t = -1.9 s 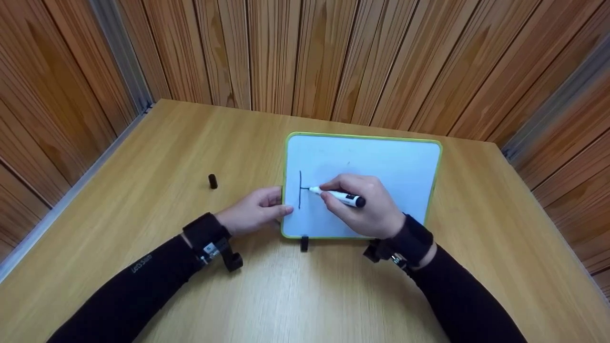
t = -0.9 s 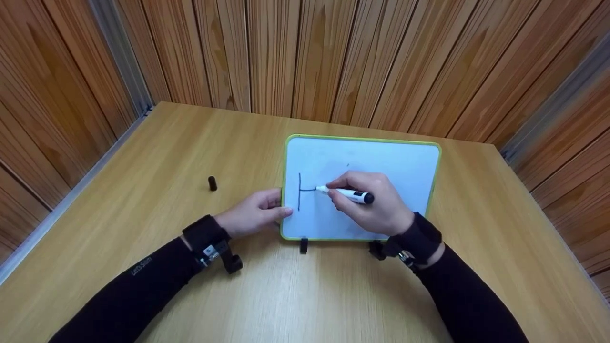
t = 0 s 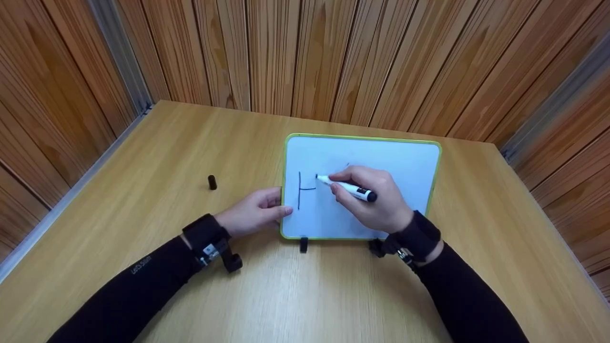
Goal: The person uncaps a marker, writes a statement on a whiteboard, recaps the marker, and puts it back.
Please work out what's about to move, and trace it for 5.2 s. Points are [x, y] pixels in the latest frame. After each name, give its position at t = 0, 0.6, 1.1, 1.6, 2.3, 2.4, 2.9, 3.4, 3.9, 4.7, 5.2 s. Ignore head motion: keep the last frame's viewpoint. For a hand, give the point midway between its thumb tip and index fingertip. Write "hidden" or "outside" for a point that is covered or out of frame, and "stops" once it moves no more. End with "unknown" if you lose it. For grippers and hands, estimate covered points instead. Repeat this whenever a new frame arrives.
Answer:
white marker with black end: [347, 188] [344, 196] [340, 204] [339, 206] [347, 201] [349, 199] [355, 201] [350, 202] [352, 202] stops
right hand: [335, 186] [332, 197] [329, 208] [328, 210] [335, 203] [337, 201] [342, 202] [338, 204] [341, 204] [347, 200] [342, 199]

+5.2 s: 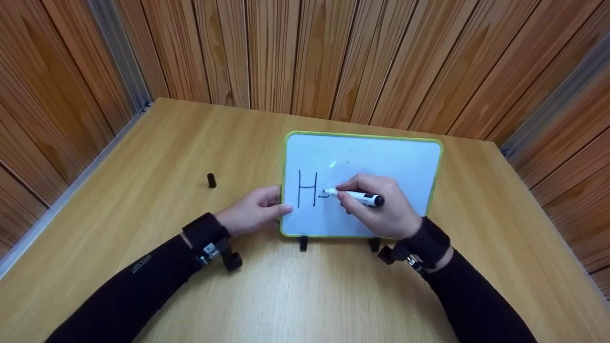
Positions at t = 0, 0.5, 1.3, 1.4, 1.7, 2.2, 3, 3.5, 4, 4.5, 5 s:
white marker with black end: [355, 196] [349, 200] [351, 203] [351, 203] [353, 201] [367, 190] [368, 187] [367, 187] [366, 191] [363, 197] [362, 201]
right hand: [342, 198] [338, 202] [339, 208] [340, 207] [342, 206] [355, 192] [356, 186] [355, 187] [353, 191] [352, 200] [350, 205]

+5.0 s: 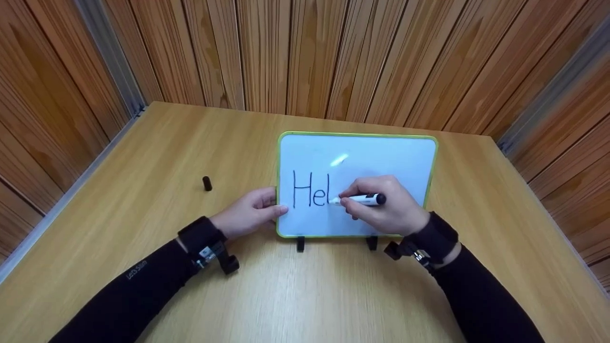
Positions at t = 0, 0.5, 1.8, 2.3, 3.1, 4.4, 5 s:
white marker with black end: [357, 200] [359, 201] [372, 182] [370, 182] [367, 189] [364, 199] [370, 192]
right hand: [346, 204] [348, 205] [359, 182] [358, 182] [356, 191] [352, 204] [360, 196]

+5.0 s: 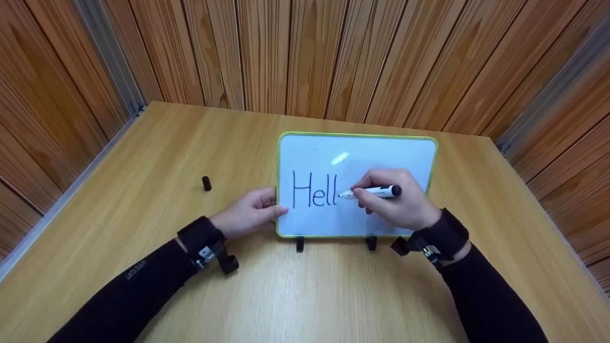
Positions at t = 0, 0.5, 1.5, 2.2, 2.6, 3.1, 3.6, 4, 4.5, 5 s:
white marker with black end: [370, 192] [379, 191] [378, 195] [372, 198] [370, 203] [376, 201] [380, 195] [378, 194] [385, 191] [397, 195]
right hand: [359, 197] [366, 193] [367, 195] [361, 200] [359, 206] [366, 204] [369, 197] [365, 193] [374, 192] [386, 195]

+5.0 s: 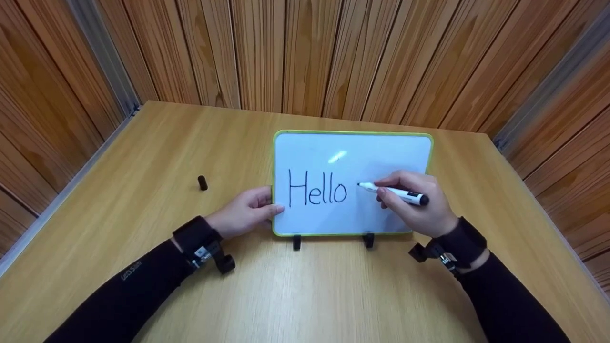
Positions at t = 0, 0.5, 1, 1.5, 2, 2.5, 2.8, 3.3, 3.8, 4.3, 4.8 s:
right hand: [382, 192] [386, 195] [385, 194] [385, 193] [383, 196] [384, 204] [384, 205] [386, 198] [389, 191] [391, 195] [390, 201]

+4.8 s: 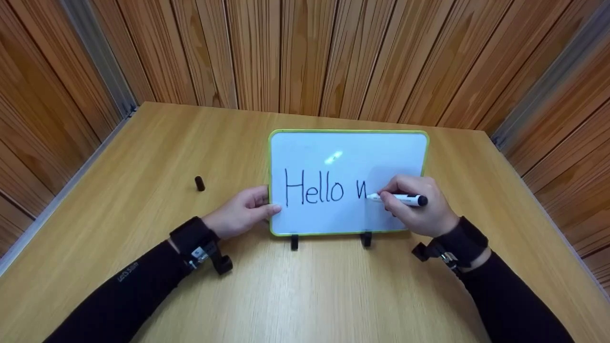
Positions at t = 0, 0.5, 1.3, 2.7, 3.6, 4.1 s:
white marker with black end: [396, 199] [402, 193] [407, 189] [414, 194] [411, 195] [406, 201]
right hand: [387, 200] [392, 191] [396, 187] [404, 192] [400, 193] [396, 200]

